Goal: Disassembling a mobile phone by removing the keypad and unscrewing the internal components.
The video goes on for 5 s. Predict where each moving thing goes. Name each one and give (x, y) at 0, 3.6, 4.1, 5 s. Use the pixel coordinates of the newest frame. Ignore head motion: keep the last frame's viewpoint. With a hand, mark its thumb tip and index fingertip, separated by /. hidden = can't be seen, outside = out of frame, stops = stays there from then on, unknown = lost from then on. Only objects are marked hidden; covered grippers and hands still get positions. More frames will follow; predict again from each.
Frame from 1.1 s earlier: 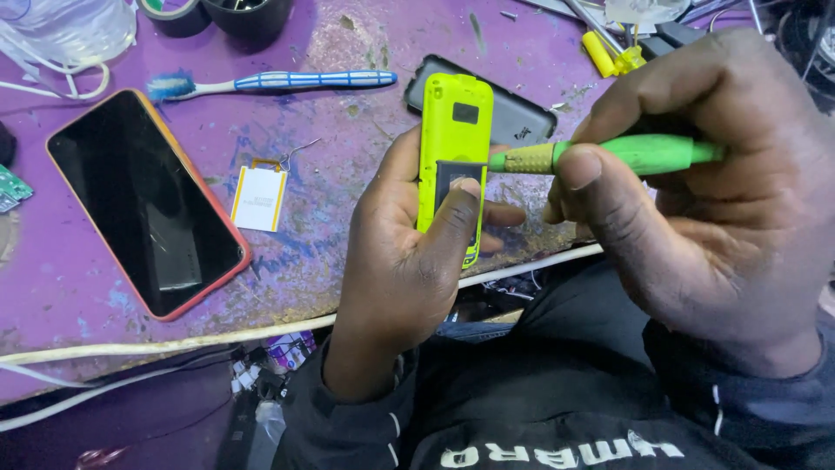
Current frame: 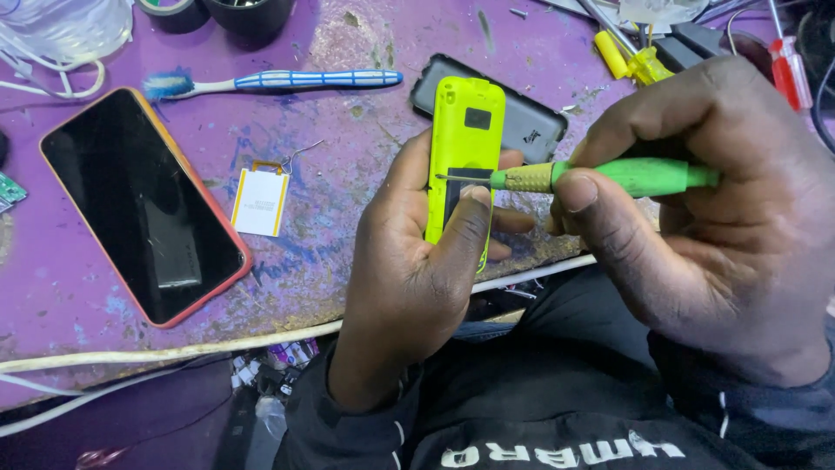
lime green mobile phone: (463, 170) (453, 168) (454, 163) (469, 191)
green precision screwdriver: (594, 178) (725, 119) (639, 104) (713, 66)
left hand: (486, 184)/(486, 128) (473, 184)/(455, 121) (475, 178)/(456, 116) (485, 165)/(490, 154)
right hand: (554, 205)/(573, 159) (704, 114)/(737, 101) (616, 87)/(642, 87) (720, 62)/(727, 43)

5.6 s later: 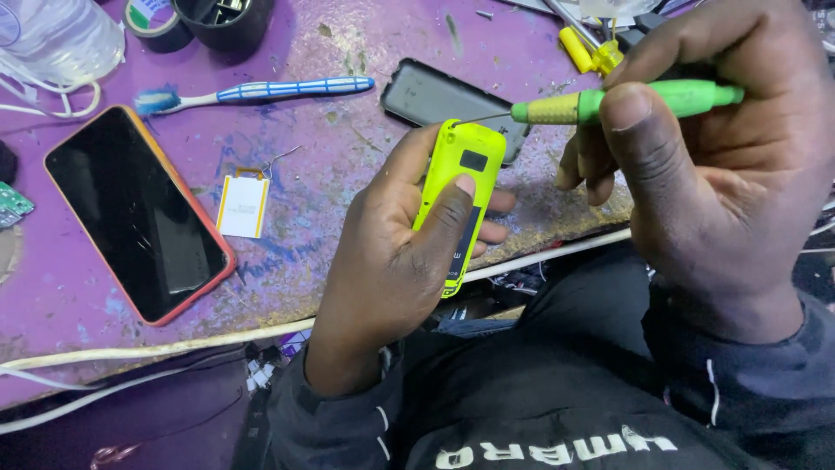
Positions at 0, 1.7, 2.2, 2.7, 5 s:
lime green mobile phone: (457, 205) (460, 204) (470, 206) (478, 209) (466, 210)
green precision screwdriver: (616, 104) hidden hidden (622, 163) (636, 137)
left hand: (473, 175)/(482, 127) (474, 179)/(470, 127) (484, 194)/(459, 127) (490, 205)/(456, 132) (481, 206)/(442, 137)

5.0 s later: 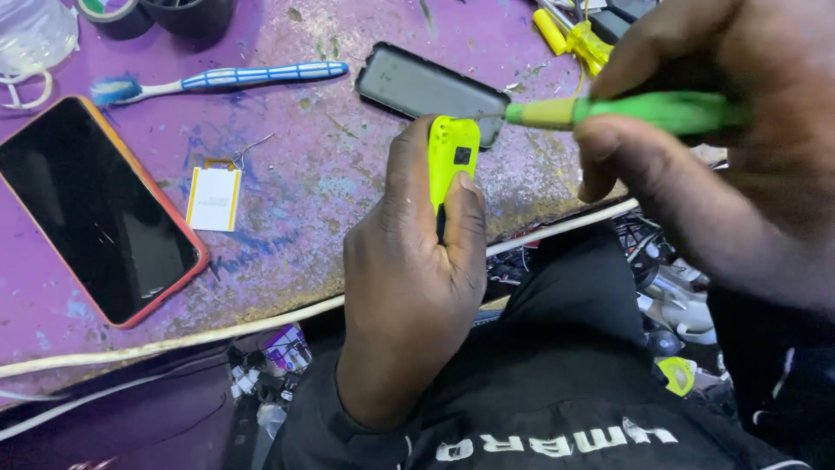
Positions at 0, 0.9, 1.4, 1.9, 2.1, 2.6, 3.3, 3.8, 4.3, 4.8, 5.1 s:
lime green mobile phone: (449, 193) (433, 193) (434, 192) (434, 191) (434, 190) (432, 194) (423, 197) (423, 196) (424, 196) (422, 192) (417, 190)
green precision screwdriver: (613, 114) (589, 59) (621, 48) (609, 59) (606, 58) (628, 45) (610, 93) (597, 105) (597, 109) (593, 110) (590, 106)
left hand: (464, 189)/(422, 120) (442, 166)/(438, 128) (444, 166)/(443, 130) (446, 163)/(447, 131) (445, 164)/(446, 131) (444, 165)/(445, 128) (436, 160)/(434, 120) (437, 161)/(434, 124) (437, 163)/(434, 122) (438, 159)/(424, 120) (436, 158)/(419, 119)
right hand: (603, 126)/(635, 65) (562, 43)/(584, 45) (599, 37)/(616, 33) (587, 45)/(602, 41) (581, 43)/(602, 44) (607, 32)/(613, 34) (601, 96)/(624, 71) (582, 108)/(606, 79) (579, 119)/(605, 88) (580, 116)/(601, 86) (577, 113)/(600, 81)

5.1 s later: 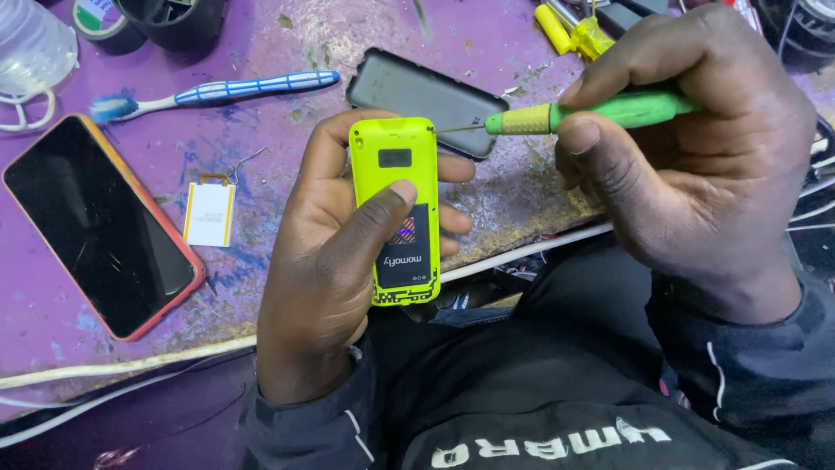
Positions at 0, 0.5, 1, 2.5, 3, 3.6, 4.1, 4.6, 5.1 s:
lime green mobile phone: (397, 209) (390, 220) (385, 216) (395, 221) (396, 221) (405, 233) (403, 240) stops
green precision screwdriver: (582, 115) (570, 117) (560, 104) (568, 112) (555, 122) (526, 112) (540, 125) (531, 125) (522, 131)
left hand: (411, 178)/(400, 132) (402, 169)/(428, 127) (386, 143)/(397, 106) (411, 168)/(400, 119) (413, 171)/(417, 125) (424, 178)/(421, 137) (424, 183)/(424, 143) (424, 189)/(426, 146) (420, 189)/(420, 148)
right hand: (566, 125)/(595, 85) (549, 130)/(578, 89) (544, 114)/(568, 80) (544, 117)/(581, 79) (525, 122)/(554, 100) (474, 132)/(520, 110) (466, 121)/(515, 130) (470, 128)/(512, 122) (477, 136)/(512, 112)

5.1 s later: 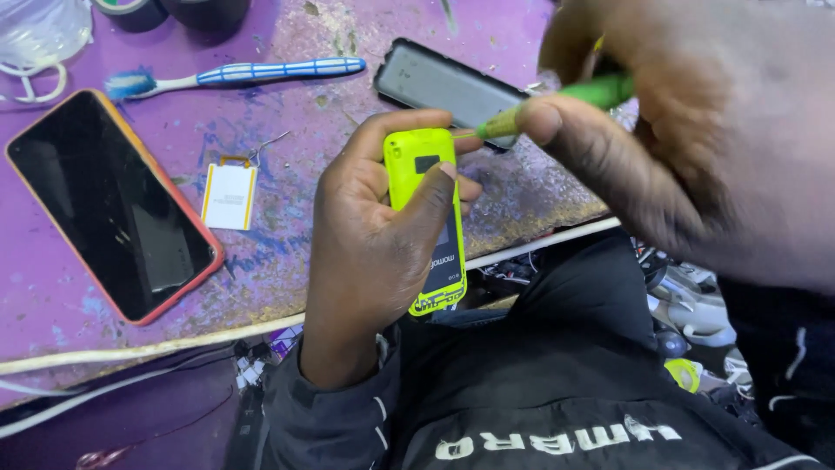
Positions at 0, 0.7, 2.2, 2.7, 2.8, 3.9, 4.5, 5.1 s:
lime green mobile phone: (427, 221) (425, 219) (408, 179) (394, 162) (389, 148) (349, 123) stops
green precision screwdriver: (555, 107) (551, 110) (620, 91) (639, 87) (642, 85) (535, 172) stops
left hand: (450, 164)/(449, 125) (451, 162)/(445, 124) (401, 119)/(378, 101) (418, 164)/(372, 100) (412, 147)/(376, 80) (383, 143)/(327, 83) (385, 143)/(335, 87) (390, 143)/(337, 90)
right hand: (512, 110)/(544, 89) (540, 126)/(562, 88) (606, 71)/(625, 73) (626, 58)/(649, 64) (635, 52)/(653, 59) (533, 163)/(544, 151) stops

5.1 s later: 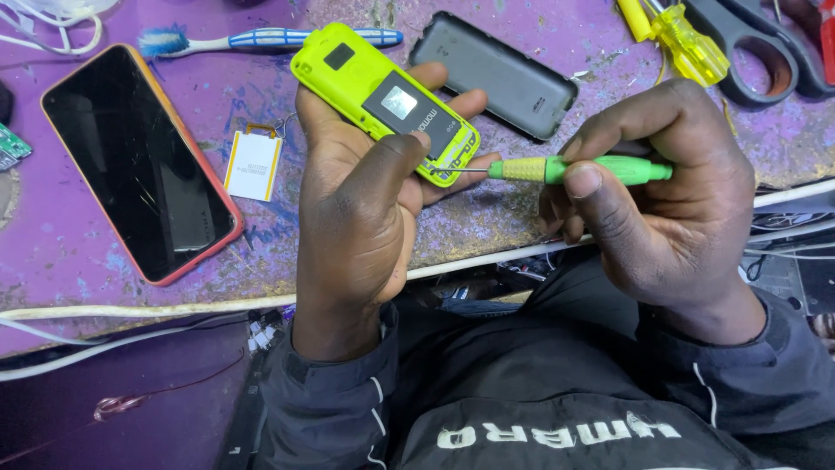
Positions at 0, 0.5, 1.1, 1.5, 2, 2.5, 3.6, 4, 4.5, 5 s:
lime green mobile phone: (386, 103) (388, 102) (389, 101) (393, 101) (391, 97) (379, 89) (359, 86) (363, 87) stops
green precision screwdriver: (571, 171) (572, 172) (576, 171) (576, 173) (571, 173) (557, 175) (546, 156) (540, 183) (546, 177) (535, 199)
left hand: (423, 126)/(372, 65) (453, 145)/(379, 62) (459, 149)/(380, 63) (455, 151)/(382, 62) (426, 149)/(377, 62) (394, 121)/(369, 47) (374, 133)/(343, 50) (376, 136)/(342, 53) (391, 145)/(347, 56) (402, 155)/(354, 61)
right hand: (574, 163)/(587, 150) (575, 167)/(592, 155) (577, 163)/(595, 151) (573, 161)/(588, 153) (558, 174)/(571, 159) (522, 175)/(578, 147) (529, 180)/(575, 130) (525, 196)/(568, 151) (520, 185)/(567, 170) (516, 211)/(563, 192)

